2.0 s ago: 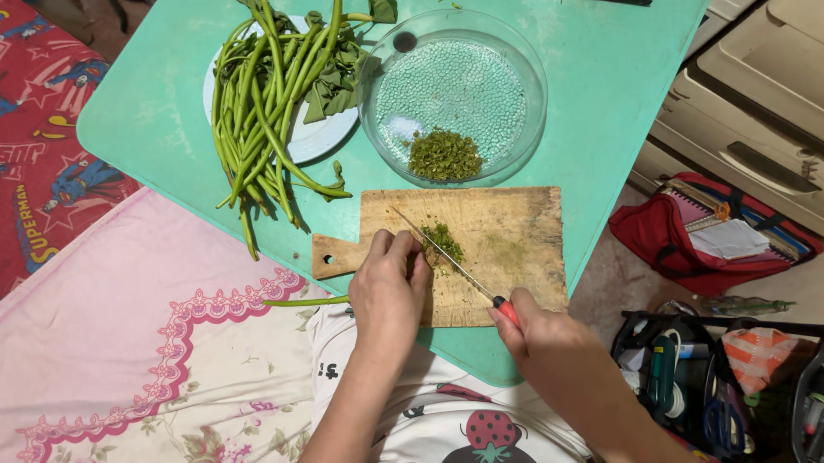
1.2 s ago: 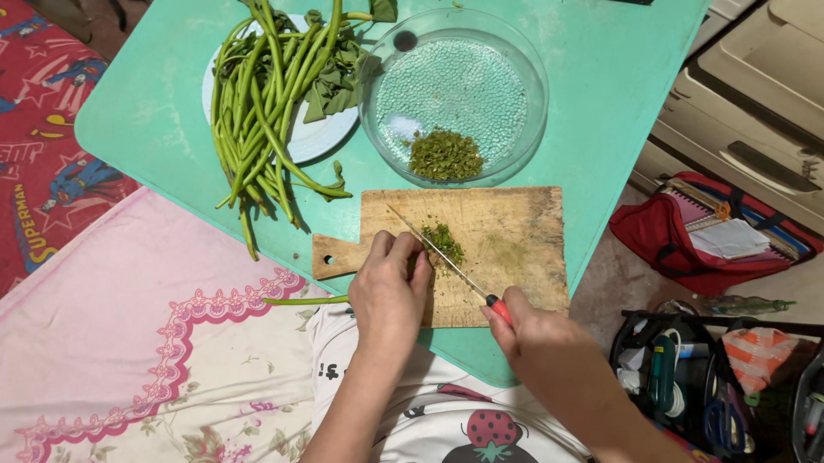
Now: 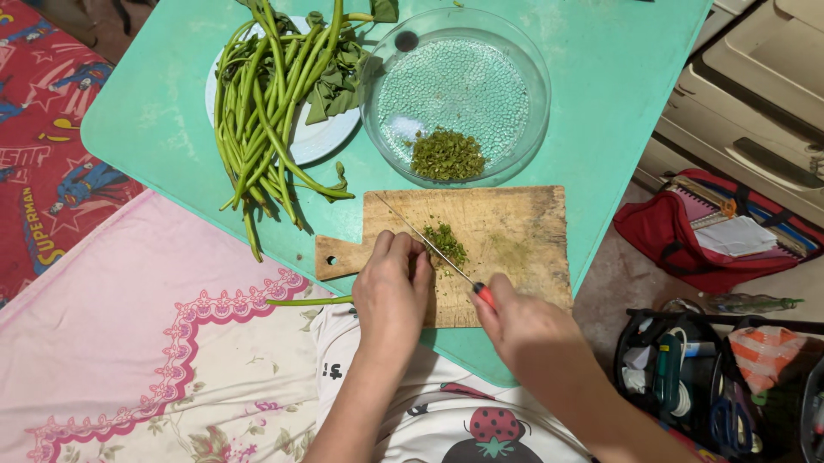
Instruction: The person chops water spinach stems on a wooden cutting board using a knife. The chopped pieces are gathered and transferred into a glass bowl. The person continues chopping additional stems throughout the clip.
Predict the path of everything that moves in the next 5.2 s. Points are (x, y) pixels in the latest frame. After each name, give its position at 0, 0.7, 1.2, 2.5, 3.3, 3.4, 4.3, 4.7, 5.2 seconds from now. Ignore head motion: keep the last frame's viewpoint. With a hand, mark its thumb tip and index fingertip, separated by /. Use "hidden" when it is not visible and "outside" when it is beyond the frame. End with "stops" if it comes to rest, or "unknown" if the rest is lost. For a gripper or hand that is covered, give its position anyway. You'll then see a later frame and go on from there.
kitchen knife with red and black handle: (453, 265) (457, 277) (461, 277) (449, 275) (461, 274) (462, 275) (453, 273) (464, 278) (460, 274)

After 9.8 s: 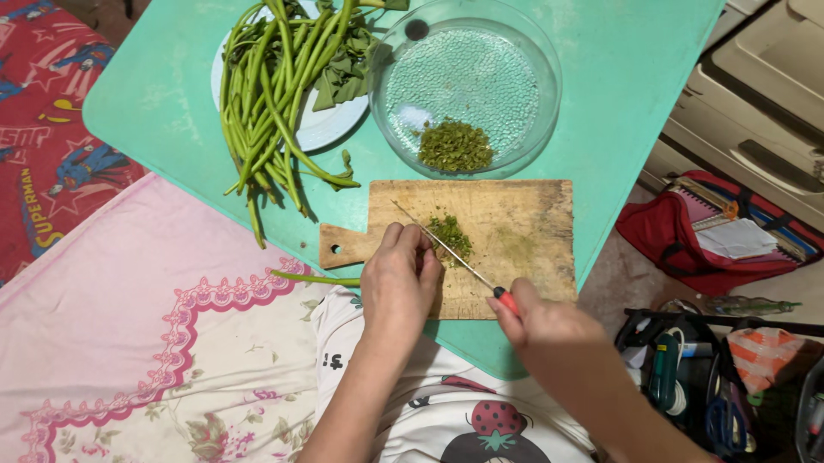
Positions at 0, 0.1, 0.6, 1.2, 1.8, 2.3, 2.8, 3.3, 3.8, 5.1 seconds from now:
kitchen knife with red and black handle: (475, 274) (470, 272) (467, 273) (468, 271) (470, 271) (460, 267) (472, 274) (465, 271) (460, 264) (460, 266)
right hand: (495, 307)/(522, 307) (488, 307)/(516, 308) (491, 310)/(519, 311) (489, 307)/(517, 309) (489, 308)/(517, 308) (480, 303)/(507, 305) (492, 309)/(521, 313) (484, 305)/(513, 305) (476, 297)/(503, 299) (478, 302)/(505, 302)

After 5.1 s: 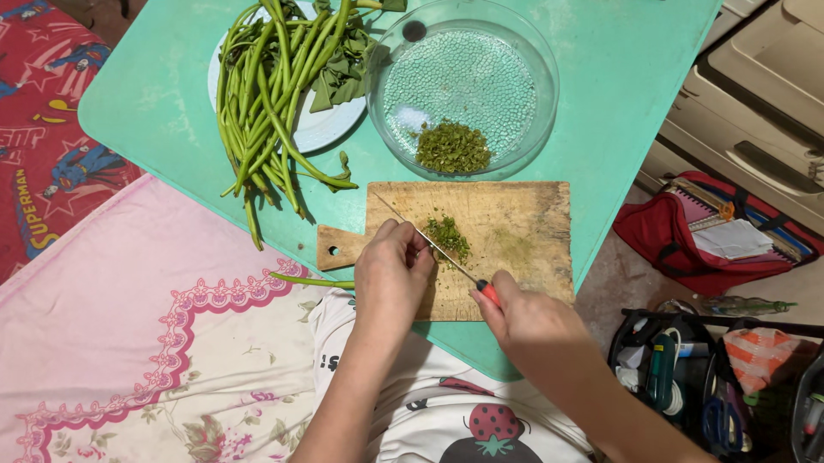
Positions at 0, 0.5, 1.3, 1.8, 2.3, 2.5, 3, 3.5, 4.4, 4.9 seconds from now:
right hand: (477, 302)/(504, 302) (480, 294)/(506, 298) (475, 294)/(500, 296) (480, 305)/(509, 305) (464, 284)/(491, 284) (480, 288)/(507, 295) (486, 302)/(510, 304) (483, 306)/(509, 306) (469, 297)/(496, 299) (480, 309)/(505, 305)

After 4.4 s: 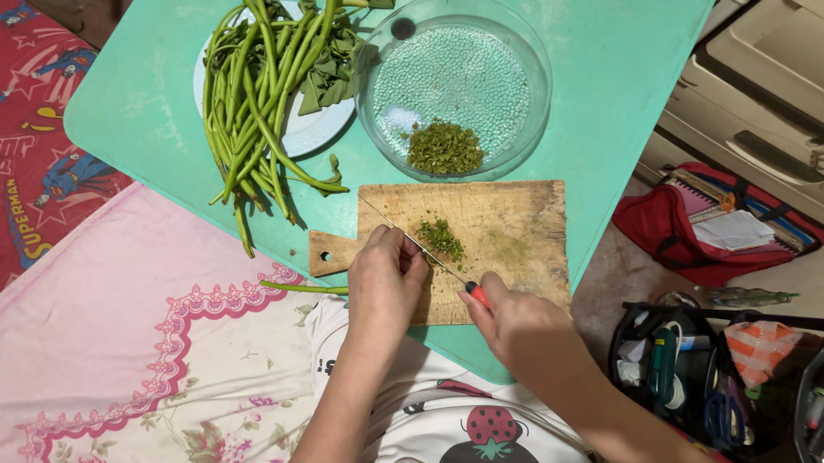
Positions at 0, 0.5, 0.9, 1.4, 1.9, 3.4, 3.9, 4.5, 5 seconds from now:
kitchen knife with red and black handle: (448, 270) (457, 277) (456, 264) (465, 261) (477, 258) (501, 276) (577, 282) (498, 231) (495, 237)
left hand: (417, 259)/(410, 260) (417, 258)/(409, 259) (422, 267)/(415, 261) (413, 260)/(408, 248) (420, 261)/(422, 238) (487, 305)/(483, 258) (433, 245)/(430, 229) (463, 280)/(449, 240) (456, 281)/(455, 259)
right hand: (465, 300)/(493, 301) (477, 311)/(502, 307) (472, 291)/(496, 296) (484, 297)/(497, 300) (500, 293)/(490, 309) (529, 318)/(549, 295) (619, 336)/(643, 308) (526, 271)/(543, 244) (522, 276)/(538, 250)

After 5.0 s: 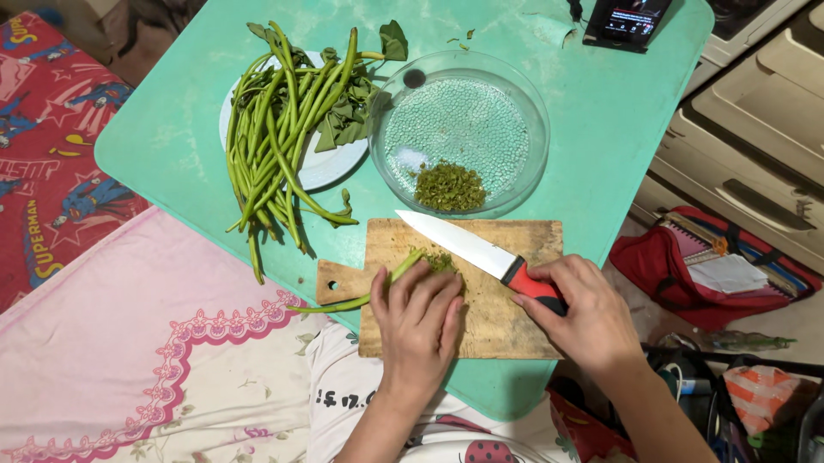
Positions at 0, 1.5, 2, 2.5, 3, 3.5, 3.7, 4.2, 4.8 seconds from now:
kitchen knife with red and black handle: (496, 262) (492, 254) (492, 254) (492, 254) (495, 262) (493, 258) (497, 257) (505, 266) (535, 286)
single green water spinach stem: (364, 300) (364, 300) (364, 300) (364, 300) (364, 300) (342, 300) (331, 297) (335, 298) (391, 242)
left hand: (458, 302)/(458, 280) (440, 302)/(452, 278) (443, 302)/(455, 280) (444, 285)/(442, 258) (423, 289)/(430, 252) (424, 289)/(427, 279) (414, 277)/(413, 266) (409, 262)/(403, 244) (385, 254)/(382, 238)

